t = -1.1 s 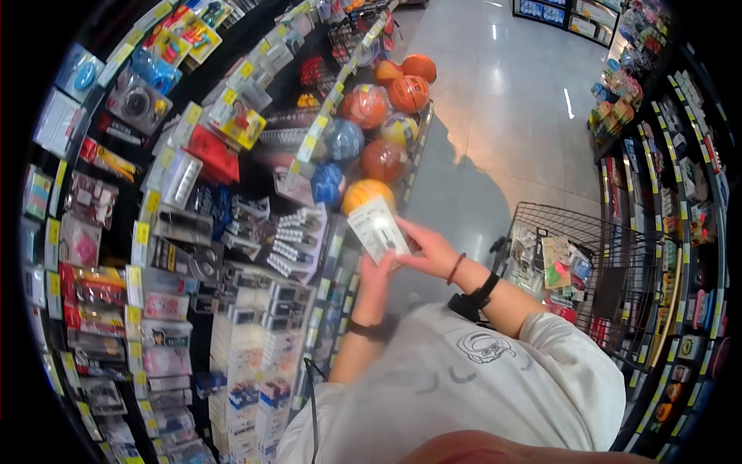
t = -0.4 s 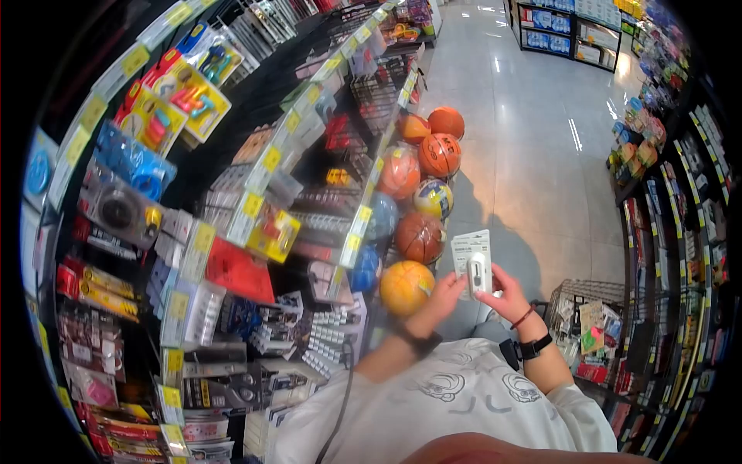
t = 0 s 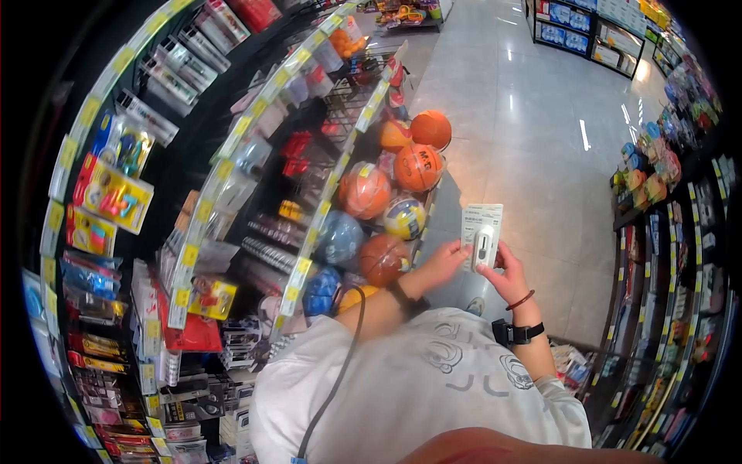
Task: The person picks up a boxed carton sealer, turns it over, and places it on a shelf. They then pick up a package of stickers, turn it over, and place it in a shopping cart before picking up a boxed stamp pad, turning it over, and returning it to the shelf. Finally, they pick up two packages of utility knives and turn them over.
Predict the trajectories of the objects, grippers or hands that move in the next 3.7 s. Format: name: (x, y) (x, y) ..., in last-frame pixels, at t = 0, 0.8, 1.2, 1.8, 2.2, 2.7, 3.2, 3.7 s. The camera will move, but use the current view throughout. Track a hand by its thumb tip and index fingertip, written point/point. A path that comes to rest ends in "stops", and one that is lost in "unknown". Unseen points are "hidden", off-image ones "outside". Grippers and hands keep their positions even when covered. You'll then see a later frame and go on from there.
white utility knife packages: (481, 237) (483, 111) (473, 86) (471, 106) (472, 127) (472, 169) (463, 199) (434, 189)
left hand: (470, 247)/(477, 249) (488, 116)/(483, 110) (481, 90)/(474, 85) (490, 107)/(471, 104) (493, 126)/(472, 125) (495, 165)/(466, 169) (483, 201)/(459, 203) (454, 185)/(433, 197)
right hand: (480, 267)/(489, 241) (489, 130)/(490, 117) (483, 101)/(481, 89) (497, 114)/(479, 108) (499, 134)/(480, 128) (502, 176)/(480, 170) (495, 193)/(467, 189) (464, 176)/(444, 180)

